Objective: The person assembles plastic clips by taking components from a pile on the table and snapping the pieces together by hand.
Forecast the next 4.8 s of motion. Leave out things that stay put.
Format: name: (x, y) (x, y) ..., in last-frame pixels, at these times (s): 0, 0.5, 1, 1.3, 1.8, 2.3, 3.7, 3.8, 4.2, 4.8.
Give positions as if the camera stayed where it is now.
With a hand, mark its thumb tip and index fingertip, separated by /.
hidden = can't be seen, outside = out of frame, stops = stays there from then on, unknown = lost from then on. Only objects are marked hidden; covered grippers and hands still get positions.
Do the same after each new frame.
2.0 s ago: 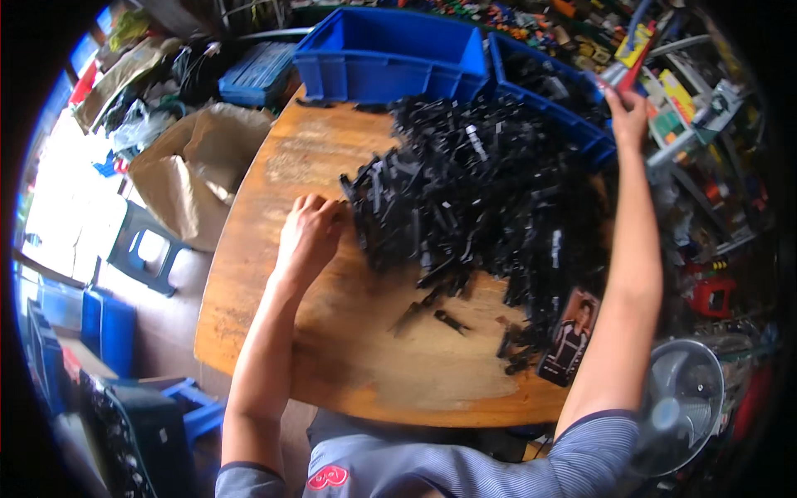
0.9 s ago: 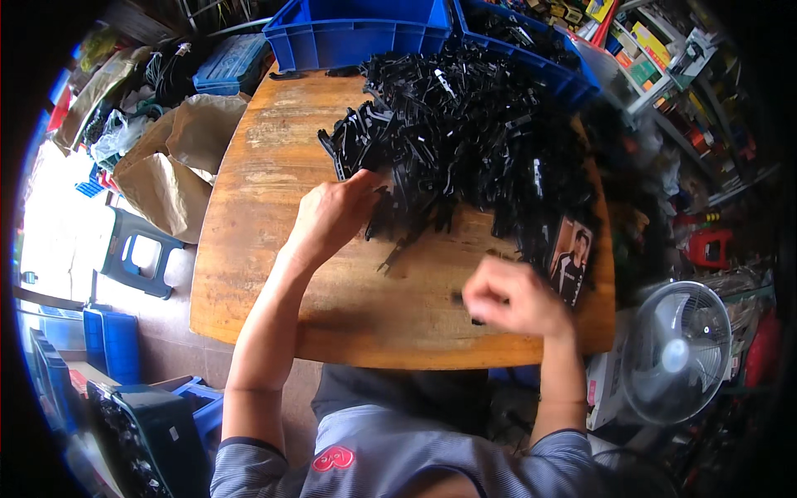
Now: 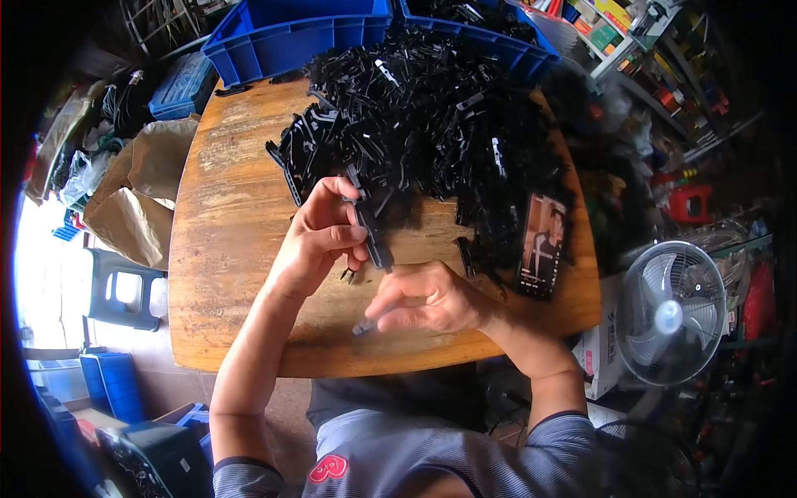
black plastic clip body: (366, 222) (384, 236) (410, 234) (417, 234) (416, 242) (417, 259) (348, 221) (346, 221) (355, 219) (379, 246)
small black forked clip lever: (366, 326) (414, 259) (430, 248) (431, 248) (432, 252) (434, 256) hidden hidden hidden hidden
black plastic clip body: hidden (311, 208) (311, 208) (311, 208) (311, 208) (311, 208) (371, 210) (367, 210) (372, 210) (402, 224)
left hand: (364, 230)/(360, 192) (383, 253)/(380, 235) (415, 263)/(408, 231) (420, 271)/(411, 233) (420, 267)/(395, 249) (419, 283)/(411, 255) (373, 234)/(372, 226) (374, 235)/(373, 227) (383, 231)/(384, 225) (399, 257)/(395, 238)
right hand: (385, 327)/(375, 313) (420, 268)/(415, 250) (429, 261)/(429, 238) (426, 263)/(428, 239) (417, 259)/(428, 213) (415, 279)/(425, 250) (437, 237)/(421, 223) (435, 239)/(418, 227) (425, 244)/(427, 225) (427, 248)/(427, 230)

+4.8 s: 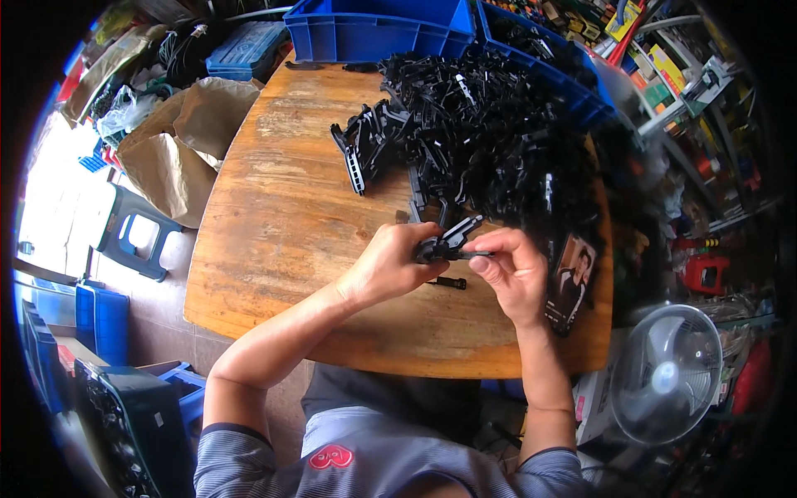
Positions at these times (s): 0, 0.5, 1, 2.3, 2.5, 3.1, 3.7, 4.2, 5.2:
black plastic clip body: (426, 250) (432, 263) (439, 292) (418, 269) (405, 236) (425, 248) (429, 264) (440, 272) hidden
black plastic clip body: (456, 234) (461, 240) (459, 272) hidden hidden hidden hidden hidden hidden
small black forked clip lever: (473, 254) (469, 257) (469, 274) hidden hidden hidden hidden hidden hidden
black plastic clip body: (417, 207) (417, 207) (417, 207) (449, 262) (440, 231) (464, 238) (466, 244) (484, 271) hidden
small black forked clip lever: (448, 283) (448, 283) hidden (471, 264) (493, 245) (484, 256) (473, 258) (489, 273) hidden
left hand: (444, 266)/(442, 246) (448, 272)/(445, 244) (453, 288)/(460, 260) (415, 266)/(433, 247) (426, 252)/(425, 242) (451, 274)/(444, 253) (449, 275)/(449, 243) (454, 295)/(454, 263) (370, 183)/(369, 165)
right hand: (475, 262)/(478, 246) (464, 268)/(481, 244) (454, 288)/(472, 263) (458, 267)/(464, 248) (475, 249)/(487, 214) (473, 266)/(480, 237) (463, 272)/(472, 240) (461, 293)/(482, 257) (579, 39)/(590, 32)

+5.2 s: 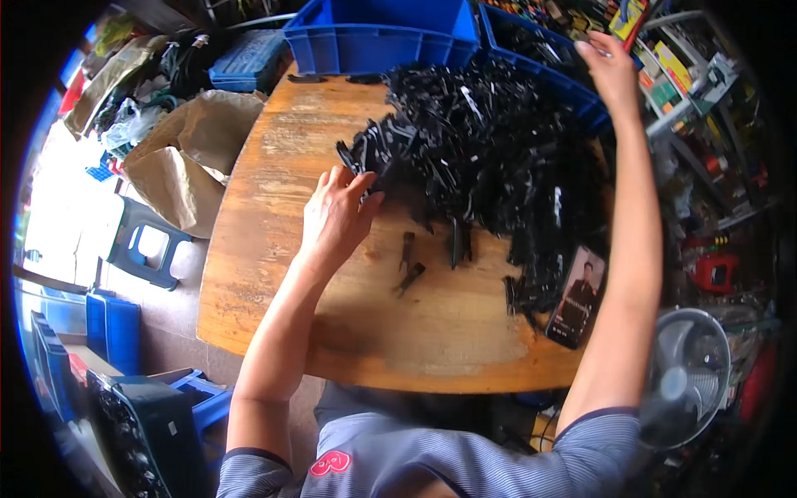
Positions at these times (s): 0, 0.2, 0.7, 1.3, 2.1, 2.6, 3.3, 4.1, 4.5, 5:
black plastic clip body: hidden hidden (385, 207) (424, 225) (424, 223) (421, 218) (427, 221) (462, 251) (464, 260) (468, 288)
small black forked clip lever: hidden hidden hidden (450, 309) (450, 309) (430, 309) (443, 303) (460, 295) stops
left hand: (373, 200)/(371, 182) (379, 211)/(371, 202) (384, 208)/(393, 182) (422, 242)/(435, 239) (423, 241)/(430, 238) (422, 237)/(425, 236) (427, 242)/(427, 246) (447, 288)/(442, 262) (459, 291)/(438, 271) (458, 305)/(463, 276)
right hand: (580, 42)/(590, 34) (483, 222)/(480, 212) (454, 265)/(464, 242) (470, 262)/(465, 253) (495, 259)/(508, 243) (441, 322)/(440, 296) (463, 285)/(466, 272) (471, 281)/(478, 260) (466, 287)/(482, 252) (451, 309)/(480, 287)

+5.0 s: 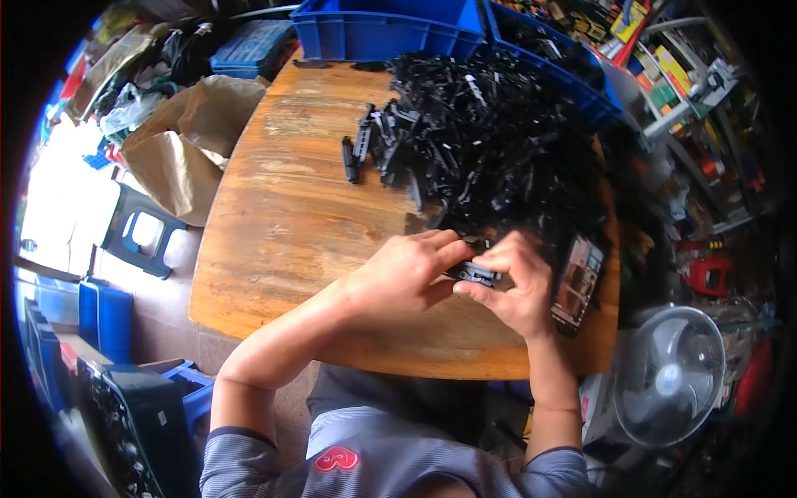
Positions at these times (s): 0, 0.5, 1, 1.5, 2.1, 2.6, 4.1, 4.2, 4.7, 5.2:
black plastic clip body: (471, 270) (471, 259) (467, 247) (402, 199) (339, 158) (331, 152) (428, 263) (430, 265) (447, 284) (424, 237)
black plastic clip body: (350, 159) (350, 159) (350, 159) (350, 159) (347, 157) (366, 167) (455, 242) (458, 247) (470, 276) (465, 248)
small black forked clip lever: (462, 277) (462, 277) (462, 277) (462, 277) (453, 280) hidden (476, 257) (475, 264) (483, 276) (474, 258)
left hand: (460, 288)/(466, 258) (457, 273)/(464, 242) (446, 259)/(448, 246) (390, 189)/(399, 176) (337, 167)/(327, 160) (365, 180)/(367, 152) (448, 274)/(439, 250) (452, 278)/(445, 253) (459, 296)/(470, 264) (460, 270)/(459, 249)
right hand: (454, 290)/(483, 268) (465, 275)/(486, 250) (467, 257)/(466, 239) (468, 247)/(482, 207) (449, 295)/(451, 274) (430, 309)/(427, 289) (459, 269)/(481, 234) (454, 278)/(477, 230) (463, 290)/(484, 271) (469, 269)/(476, 244)

